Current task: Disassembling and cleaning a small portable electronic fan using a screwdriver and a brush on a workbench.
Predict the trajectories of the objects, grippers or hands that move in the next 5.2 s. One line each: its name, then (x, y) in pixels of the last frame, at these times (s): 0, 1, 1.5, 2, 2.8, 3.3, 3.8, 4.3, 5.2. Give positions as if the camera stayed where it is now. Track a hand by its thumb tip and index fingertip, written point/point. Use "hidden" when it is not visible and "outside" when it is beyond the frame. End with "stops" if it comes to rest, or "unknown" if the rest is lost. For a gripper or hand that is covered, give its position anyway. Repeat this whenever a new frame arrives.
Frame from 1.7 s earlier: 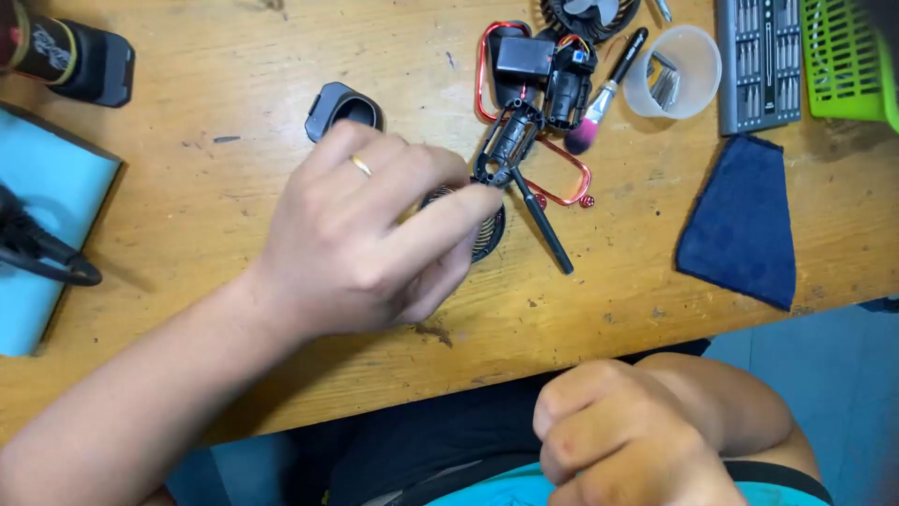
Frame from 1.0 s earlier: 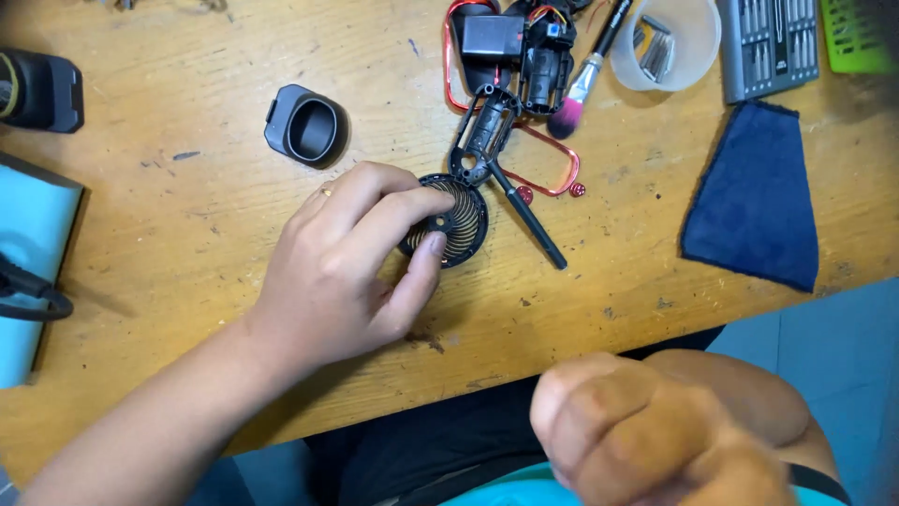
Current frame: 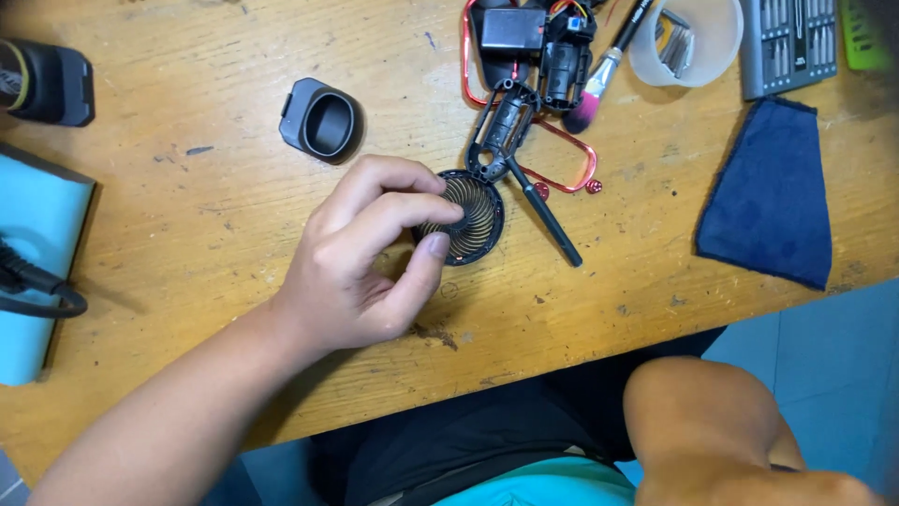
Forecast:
black fan grille with handle frame: (472, 200) (475, 184) (488, 185) (468, 159) (463, 199) (461, 200) (467, 210) (469, 206) (478, 216)
gray precision screwdriver: (545, 214) (610, 184) hidden hidden (537, 251) (532, 252) (551, 248) (598, 258) (584, 289)
left hand: (438, 233)/(451, 208) (444, 180)/(453, 155) (456, 190)/(462, 157) (432, 173)/(446, 133) (432, 183)/(459, 157) (431, 185)/(456, 157) (439, 200)/(466, 171) (438, 191)/(462, 166) (462, 235)/(477, 188)

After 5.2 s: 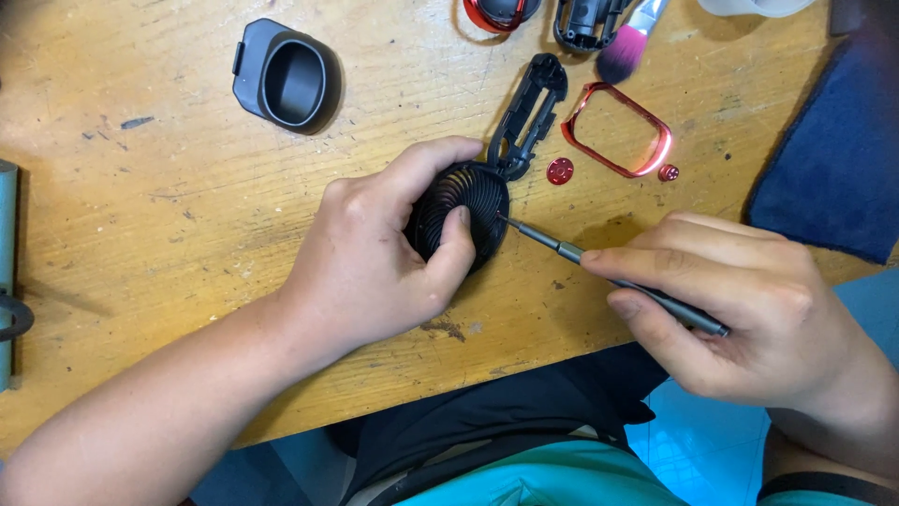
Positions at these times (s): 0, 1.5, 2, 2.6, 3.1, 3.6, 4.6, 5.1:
gray precision screwdriver: (615, 275) (548, 261) (542, 253) (570, 274) (558, 262) (557, 267) (549, 269) (545, 252)
right hand: (612, 293)/(588, 260) (559, 299)/(571, 278) (547, 276)/(600, 312) (579, 318)/(589, 292) (568, 309)/(583, 279) (566, 315)/(582, 284) (554, 314)/(576, 288) (554, 301)/(566, 271)

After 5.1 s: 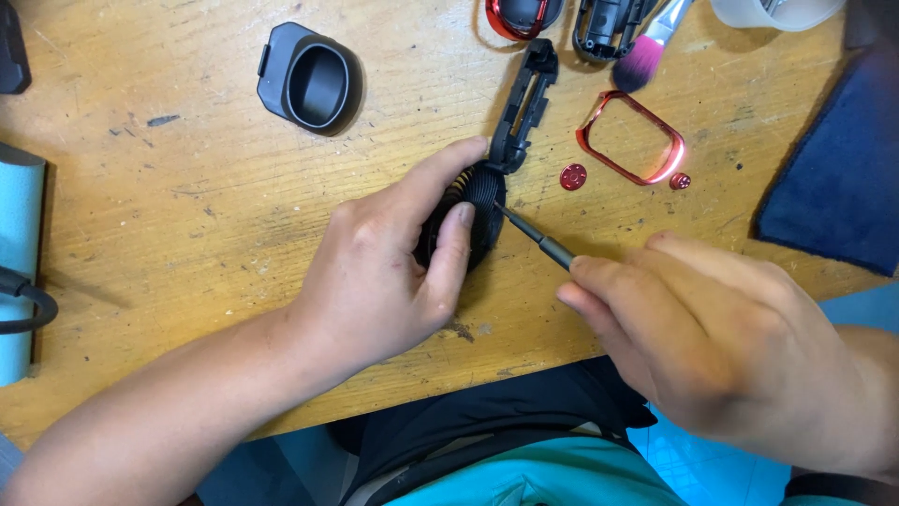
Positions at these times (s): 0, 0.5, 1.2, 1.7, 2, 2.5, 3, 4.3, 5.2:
black fan grille with handle frame: (483, 187) (479, 193) (485, 202) (475, 161) (424, 144) (426, 124) (402, 115) (418, 145) (430, 163)
gray precision screwdriver: (559, 254) (553, 257) (544, 253) (598, 283) (668, 161) (586, 146) (692, 218) (595, 201) (576, 218)
left hand: (465, 211)/(483, 145) (467, 218)/(486, 165) (472, 228)/(493, 179) (454, 198)/(445, 130) (400, 159)/(419, 113) (440, 169)/(443, 120) (437, 145)/(368, 21) (434, 159)/(415, 106) (441, 176)/(440, 129)
right hand: (567, 303)/(579, 274) (553, 294)/(582, 285) (552, 282)/(566, 272) (621, 330)/(617, 311) (675, 180)/(671, 178) (615, 202)/(592, 168) (680, 245)/(707, 198) (566, 205)/(585, 178) (542, 226)/(550, 208)

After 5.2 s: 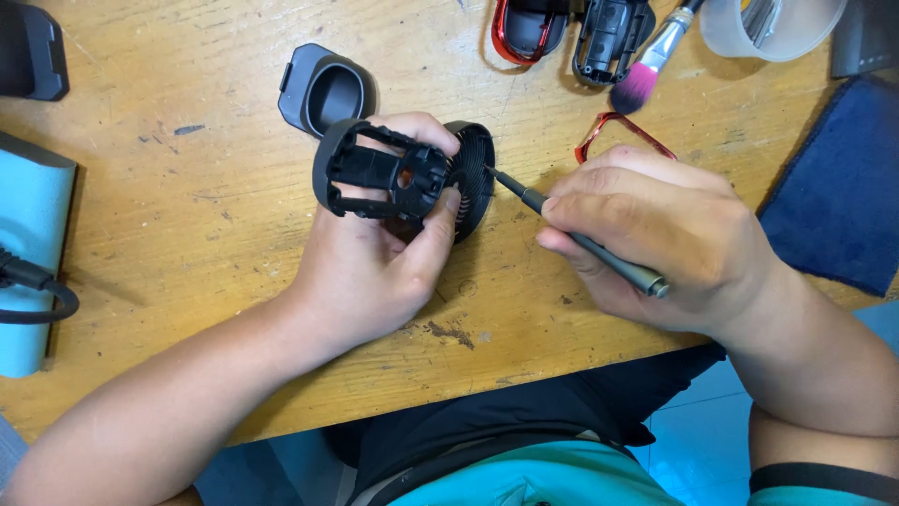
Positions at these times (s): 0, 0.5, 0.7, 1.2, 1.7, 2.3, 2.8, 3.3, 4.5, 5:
black fan grille with handle frame: (438, 176) (435, 174) (430, 176) (431, 188) (423, 192) (427, 216) (432, 185) (418, 193) (416, 193) (411, 173)
gray precision screwdriver: (573, 231) (590, 207) (595, 202) (572, 224) (545, 202) (556, 216) (591, 114) (649, 227) hidden hidden
left hand: (448, 188)/(448, 145) (447, 191)/(447, 134) (445, 186)/(456, 126) (452, 195)/(463, 140) (442, 199)/(452, 157) (454, 212)/(463, 190) (436, 213)/(426, 147) (394, 215)/(408, 134) (427, 204)/(441, 133) (416, 189)/(426, 114)
right hand: (541, 237)/(549, 220) (561, 221)/(557, 197) (572, 218)/(564, 190) (577, 256)/(587, 225) (561, 224)/(598, 221) (572, 249)/(609, 249) (620, 160)/(583, 157) (735, 409)/(624, 250) unknown

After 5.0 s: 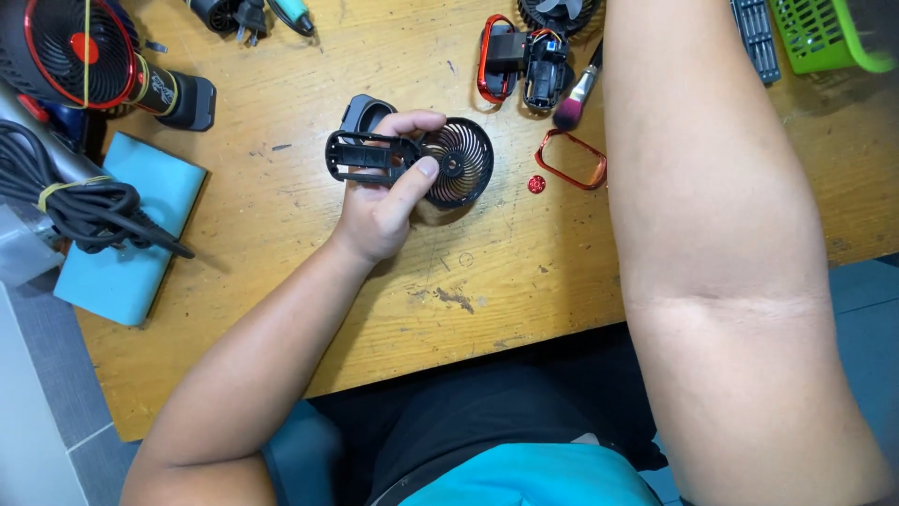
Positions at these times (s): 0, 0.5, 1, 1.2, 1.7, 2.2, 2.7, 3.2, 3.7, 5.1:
black fan grille with handle frame: (428, 155) (439, 143) (514, 188) (491, 213) (455, 193) (449, 189) (449, 189) (449, 187) (451, 188) (449, 170)
gray precision screwdriver: hidden hidden (545, 100) (513, 127) (547, 159) (529, 171) (535, 177) (519, 177) (527, 187) (543, 188)
left hand: (431, 162)/(437, 120) (424, 161)/(414, 117) (446, 188)/(450, 118) (484, 234)/(493, 180) (453, 171)/(461, 152) (450, 162)/(457, 152) (449, 160)/(459, 153) (449, 161)/(457, 153) (457, 167)/(467, 152) (447, 162)/(453, 173)

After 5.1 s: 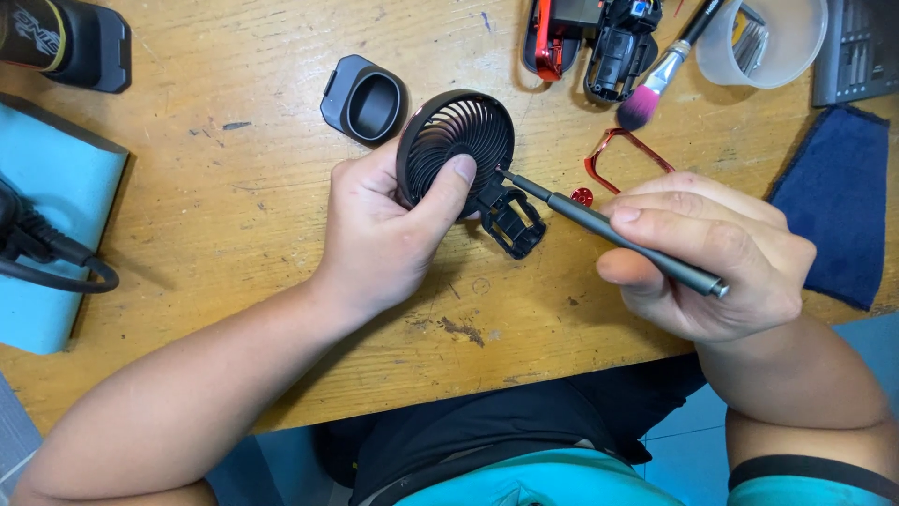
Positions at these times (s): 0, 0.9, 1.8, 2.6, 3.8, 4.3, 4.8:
black fan grille with handle frame: (471, 176) (474, 175) (475, 177) (464, 193) (467, 192) (471, 187) (472, 200)
gray precision screwdriver: (610, 229) (609, 242) (600, 258) (576, 275) (586, 272) (597, 263) (603, 257)
left hand: (469, 165)/(476, 180) (472, 169)/(476, 197) (475, 178)/(458, 225) (462, 183)/(455, 221) (464, 180)/(450, 217) (467, 169)/(464, 198) (476, 179)/(465, 209)
right hand: (605, 266)/(626, 215) (607, 285)/(631, 234) (592, 297)/(615, 253) (565, 320)/(581, 276) (569, 311)/(582, 270) (586, 298)/(580, 253) (548, 253)/(539, 234)

